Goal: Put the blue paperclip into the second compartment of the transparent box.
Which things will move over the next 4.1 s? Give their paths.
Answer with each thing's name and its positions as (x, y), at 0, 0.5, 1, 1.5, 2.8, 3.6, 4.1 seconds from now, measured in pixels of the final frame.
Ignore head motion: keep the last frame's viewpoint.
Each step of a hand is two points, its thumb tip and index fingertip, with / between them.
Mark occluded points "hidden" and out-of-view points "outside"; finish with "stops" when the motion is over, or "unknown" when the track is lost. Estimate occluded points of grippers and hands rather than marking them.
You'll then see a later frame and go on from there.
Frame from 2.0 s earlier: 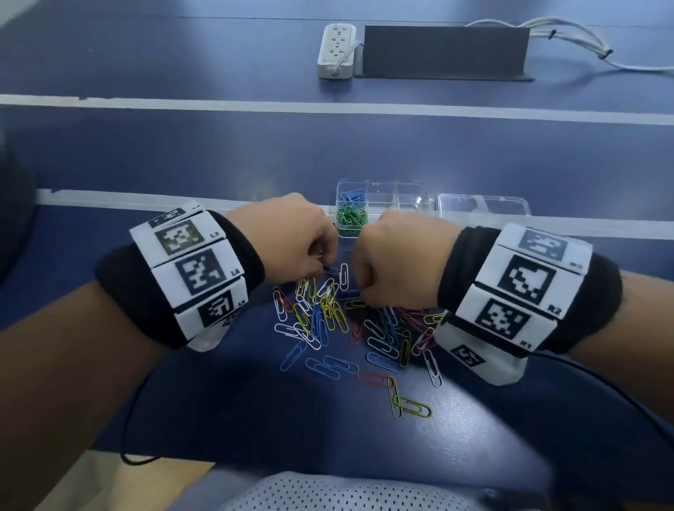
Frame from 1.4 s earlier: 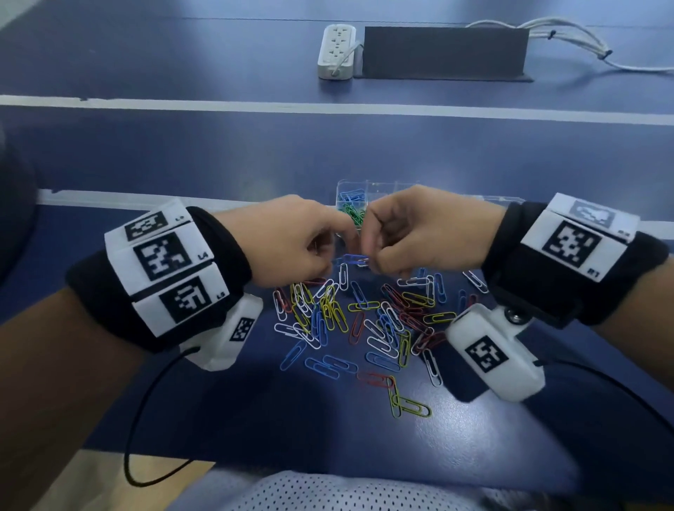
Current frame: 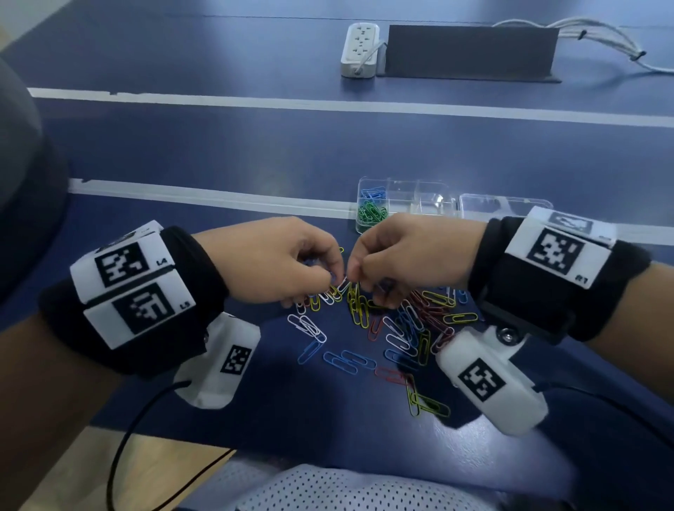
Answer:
blue paperclip: (309, 352) (311, 345) (313, 338) (310, 340) (399, 172) hidden hidden
left hand: (323, 280)/(343, 288) (323, 357)/(292, 335) (301, 327)/(290, 320) (296, 321)/(290, 319) (404, 178)/(416, 185) (431, 230)/(428, 233) (438, 271)/(463, 272)
right hand: (363, 271)/(351, 282) (333, 352)/(360, 346) (356, 283)/(363, 276) (387, 161)/(374, 158) (452, 294)/(453, 283) (458, 275)/(444, 266) (475, 307)/(471, 302)

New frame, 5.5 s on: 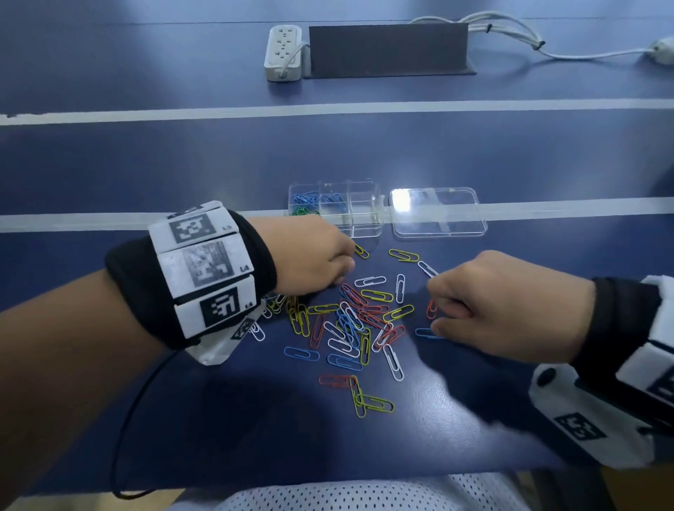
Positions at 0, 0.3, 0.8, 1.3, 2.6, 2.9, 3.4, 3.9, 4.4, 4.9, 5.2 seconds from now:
blue paperclip: (429, 333) (429, 333) hidden hidden hidden hidden hidden (358, 214) hidden hidden hidden
left hand: (353, 253)/(338, 277) (359, 287)/(354, 282) (352, 278)/(342, 282) (359, 288)/(362, 284) (360, 281)/(349, 289) (360, 277)/(350, 277) (337, 276)/(348, 290) (351, 314)/(356, 311) (344, 291)/(340, 287) (319, 187)/(320, 190) (336, 176)/(342, 180)
right hand: (425, 319)/(468, 312) (435, 317)/(427, 323) (412, 325)/(420, 317) (394, 300)/(379, 311) (367, 313)/(365, 304) (375, 305)/(377, 304) (391, 274)/(412, 280) (361, 203)/(345, 216) (331, 164)/(323, 164) (349, 145)/(312, 147) (380, 166)/(347, 167)

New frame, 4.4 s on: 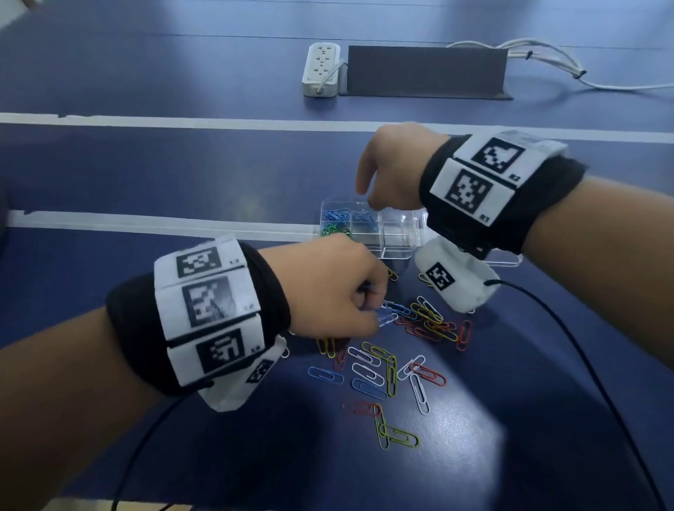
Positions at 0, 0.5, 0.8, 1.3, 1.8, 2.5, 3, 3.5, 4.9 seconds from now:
blue paperclip: (325, 375) (325, 375) (325, 375) (325, 375) (325, 375) (325, 375) (325, 375) (325, 375) (326, 392)
left hand: (374, 315)/(370, 310) (354, 207)/(354, 209) (370, 196)/(375, 200) (369, 204)/(398, 186) (368, 201)/(388, 201) (303, 325)/(291, 307) (307, 340)/(309, 339) (342, 385)/(344, 355) (311, 369)/(309, 377)
right hand: (367, 184)/(358, 183) (388, 167)/(349, 166) (417, 189)/(383, 188) (425, 217)/(395, 208) (427, 245)/(404, 255) (381, 308)/(363, 309) (360, 381)/(351, 378) (375, 343)/(348, 349) (362, 199)/(344, 199)

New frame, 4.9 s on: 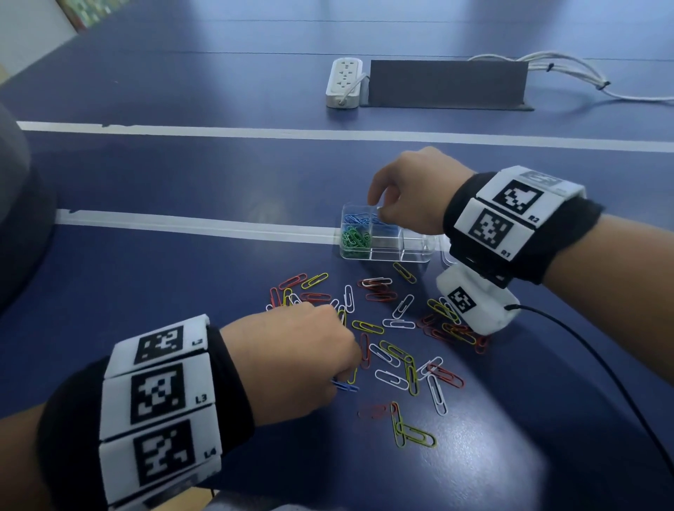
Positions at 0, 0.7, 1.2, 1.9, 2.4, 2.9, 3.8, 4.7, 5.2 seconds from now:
blue paperclip: (345, 387) (368, 196) hidden hidden hidden hidden hidden hidden hidden
yellow paperclip: (404, 273) (404, 273) (404, 273) (404, 273) (403, 278) hidden hidden (327, 272) hidden
yellow paperclip: (315, 280) (315, 280) (315, 280) (315, 280) (316, 280) (334, 261) hidden (262, 281) (260, 282)
left hand: (330, 366)/(328, 373) (361, 188)/(367, 191) (359, 204)/(357, 211) (347, 271)/(343, 267) (330, 278)/(315, 276) (327, 263)/(329, 262) (298, 313)/(295, 299) (273, 305)/(292, 263) (267, 295)/(264, 288)
right hand: (383, 204)/(365, 204) (407, 209)/(396, 208) (413, 216)/(400, 219) (419, 253)/(410, 262) (398, 265)/(408, 264) (394, 271)/(400, 280) (333, 336)/(339, 312) (345, 281)/(338, 261) (303, 276)/(310, 283)

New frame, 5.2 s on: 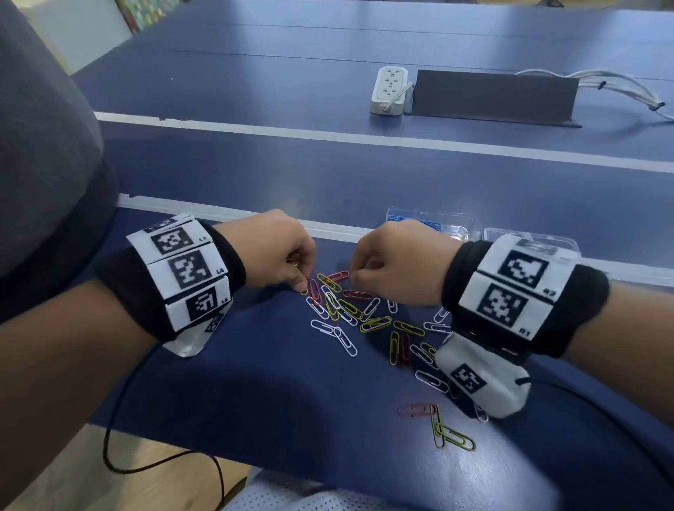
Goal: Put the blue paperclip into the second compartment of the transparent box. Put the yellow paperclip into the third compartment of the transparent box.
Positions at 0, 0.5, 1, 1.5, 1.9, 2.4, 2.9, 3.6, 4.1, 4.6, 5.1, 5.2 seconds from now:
yellow paperclip: (308, 274) (306, 275) (315, 273) (325, 272) (333, 271) (428, 205) hidden hidden hidden hidden hidden hidden
left hand: (310, 288)/(307, 280) (295, 267)/(317, 277) (333, 301)/(338, 304) (330, 302)/(325, 306) (329, 284)/(313, 272) (427, 205)/(434, 206) (457, 192)/(471, 201) (463, 217)/(488, 214) (431, 271)/(434, 268) (398, 358)/(406, 341) (391, 305)/(412, 316) (384, 300)/(405, 315)
right hand: (349, 271)/(353, 279) (326, 272)/(340, 266) (345, 283)/(360, 293) (350, 295)/(366, 293) (353, 300)/(356, 292) (462, 199)/(447, 206) (490, 193)/(463, 195) (502, 262)/(487, 271) (492, 276)/(471, 286) (468, 310)/(461, 306) (432, 322)/(425, 332) (425, 336)/(420, 338)

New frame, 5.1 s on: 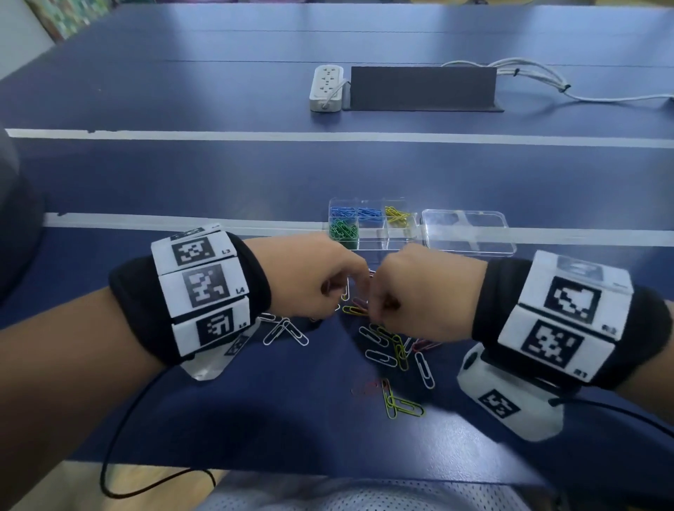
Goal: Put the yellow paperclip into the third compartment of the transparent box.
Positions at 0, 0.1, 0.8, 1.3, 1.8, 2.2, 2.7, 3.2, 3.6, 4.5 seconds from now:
yellow paperclip: (442, 314) (442, 314) (442, 314) (442, 314) (442, 314) (442, 314) (442, 314) (436, 295) hidden hidden
left hand: (336, 292)/(353, 298) (329, 288)/(350, 299) (327, 301)/(324, 305) (347, 211)/(369, 217) (381, 174)/(393, 180) (404, 199)/(423, 192) (400, 221)/(411, 219) (355, 320)/(360, 301) (355, 310)/(365, 300) (346, 299)/(353, 302)
right hand: (375, 302)/(372, 314) (371, 317)/(368, 320) (378, 312)/(359, 313) (391, 177)/(371, 181) (416, 174)/(386, 181) (454, 185)/(427, 181) (439, 274)/(425, 279) (448, 284)/(427, 289) (432, 300)/(425, 285) (431, 282)/(424, 281)

